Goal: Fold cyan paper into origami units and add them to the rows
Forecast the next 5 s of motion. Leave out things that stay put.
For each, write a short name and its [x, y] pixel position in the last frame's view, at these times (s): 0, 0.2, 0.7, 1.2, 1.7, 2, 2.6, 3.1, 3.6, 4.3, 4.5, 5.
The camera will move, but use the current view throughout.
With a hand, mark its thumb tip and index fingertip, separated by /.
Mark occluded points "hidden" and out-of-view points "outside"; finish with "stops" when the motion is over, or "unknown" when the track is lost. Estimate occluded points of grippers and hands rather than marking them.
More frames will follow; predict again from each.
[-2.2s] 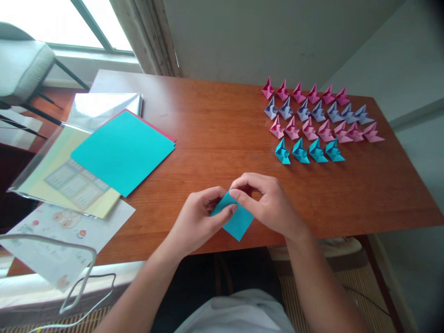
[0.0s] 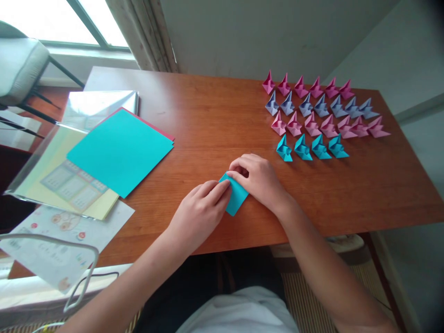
left hand: [222, 199]/[230, 189] [221, 206]/[230, 191] [221, 207]/[233, 194] [221, 207]/[231, 192] [222, 208]/[231, 192] [224, 208]/[232, 193] [233, 248]/[235, 220] [240, 236]/[238, 206] [230, 219]/[235, 203] [215, 204]/[231, 199] [209, 204]/[232, 198] [214, 204]/[231, 198]
right hand: [230, 173]/[232, 175] [229, 171]/[236, 175] [242, 189]/[249, 192] [240, 192]/[231, 175] [259, 213]/[251, 198] [248, 197]/[237, 181] [239, 187]/[229, 177] [238, 188]/[228, 178] [239, 193]/[230, 178] [241, 196]/[232, 186] [244, 203]/[235, 187] [257, 190]/[245, 183]

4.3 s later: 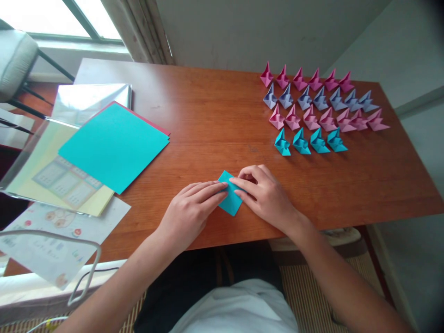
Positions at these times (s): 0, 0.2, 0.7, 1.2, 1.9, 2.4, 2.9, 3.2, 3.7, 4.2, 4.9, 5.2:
left hand: [212, 200]/[229, 194] [206, 200]/[229, 194] [212, 199]/[228, 193] [208, 198]/[228, 193] [209, 198]/[227, 193] [209, 199]/[228, 192] [217, 204]/[229, 194] [227, 208]/[231, 197] [231, 193]/[231, 194] [232, 195]/[230, 197] [230, 188]/[229, 191] [227, 190]/[227, 193]
right hand: [239, 191]/[230, 181] [241, 198]/[233, 182] [255, 185]/[243, 178] [258, 186]/[254, 171] [256, 196]/[242, 180] [243, 201]/[232, 195] [245, 202]/[236, 199] [242, 195]/[235, 198] [245, 192]/[239, 194] [242, 193]/[238, 194] [243, 187]/[241, 191] [239, 186]/[239, 191]

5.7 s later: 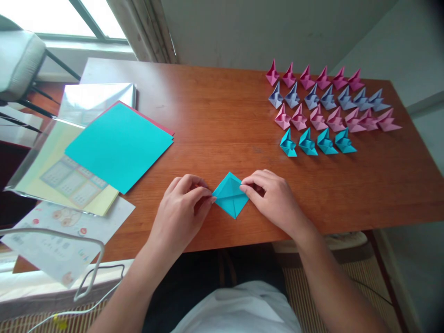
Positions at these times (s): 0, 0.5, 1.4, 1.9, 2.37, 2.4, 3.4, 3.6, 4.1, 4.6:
left hand: [211, 195]/[212, 199] [223, 193]/[228, 177] [224, 196]/[234, 183] [222, 198]/[234, 183] [221, 198]/[235, 184] [221, 198]/[235, 185] [236, 207]/[241, 193] [250, 218]/[241, 192] [254, 223]/[240, 192] [261, 227]/[243, 192]
right hand: [243, 186]/[243, 192] [240, 182]/[243, 190] [242, 179]/[243, 187] [241, 179]/[243, 187] [256, 177]/[247, 176] [259, 178]/[247, 175] [229, 171]/[238, 174] stops

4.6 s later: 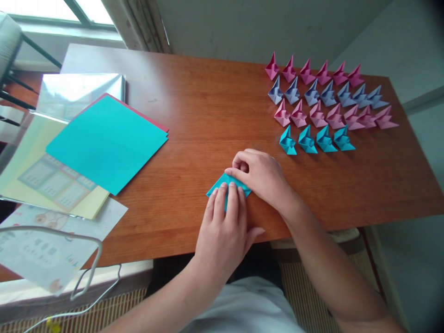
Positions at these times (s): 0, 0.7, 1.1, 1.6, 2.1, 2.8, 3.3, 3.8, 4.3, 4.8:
small folded cyan paper: [229, 187] [229, 188] [229, 188] [229, 193] [231, 192] [229, 190] [223, 209] [226, 200] [231, 194] [231, 193]
left hand: [260, 227]/[241, 191] [269, 235]/[248, 190] [259, 239]/[241, 192] [219, 228]/[211, 194] [232, 222]/[233, 197] [231, 213]/[230, 191] [205, 204]/[216, 200] [218, 200]/[220, 199] [219, 208]/[231, 193] [220, 206]/[232, 191]
right hand: [229, 169]/[237, 172] [262, 197]/[247, 187] [257, 202]/[247, 186] [261, 202]/[247, 187] [259, 189]/[245, 187] [245, 190]/[248, 195] [227, 230]/[218, 215] [245, 197]/[241, 193] [243, 185]/[238, 181] [250, 198]/[238, 191]

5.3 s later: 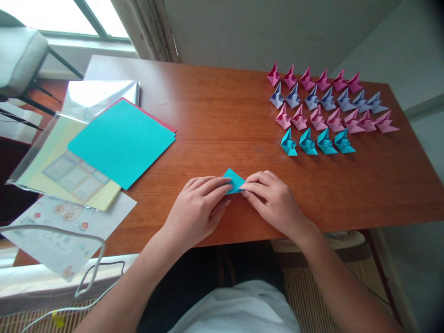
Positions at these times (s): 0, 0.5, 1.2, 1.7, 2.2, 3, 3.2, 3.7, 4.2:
left hand: [225, 199]/[234, 189] [222, 185]/[229, 172] [246, 218]/[243, 187] [250, 216]/[240, 185] [251, 215]/[240, 184] [251, 215]/[240, 184] [252, 223]/[245, 192] [211, 185]/[212, 185] [220, 188]/[220, 185]
right hand: [245, 192]/[238, 193] [240, 181]/[241, 185] [242, 180]/[243, 183] [240, 175]/[232, 169] [238, 172]/[231, 172] [233, 170]/[232, 171] stops

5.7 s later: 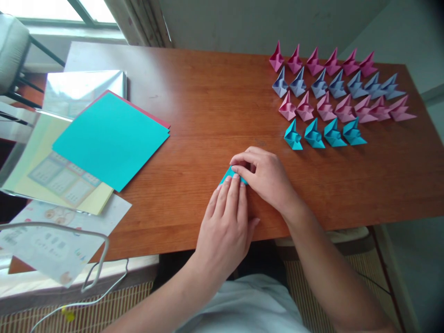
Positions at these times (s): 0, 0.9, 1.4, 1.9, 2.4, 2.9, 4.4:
small folded cyan paper: [232, 177] [234, 176] [234, 176] [236, 177] [236, 178] [236, 176] [241, 183]
left hand: [254, 216]/[243, 184] [257, 217]/[243, 184] [254, 216]/[243, 185] [256, 217]/[243, 185] [221, 222]/[220, 192] [244, 215]/[240, 185] [247, 199]/[242, 169]
right hand: [235, 166]/[230, 168] [259, 193]/[246, 183] [260, 199]/[249, 184] [263, 199]/[249, 183] [265, 199]/[250, 184] [264, 188]/[248, 184] [251, 187]/[250, 171]

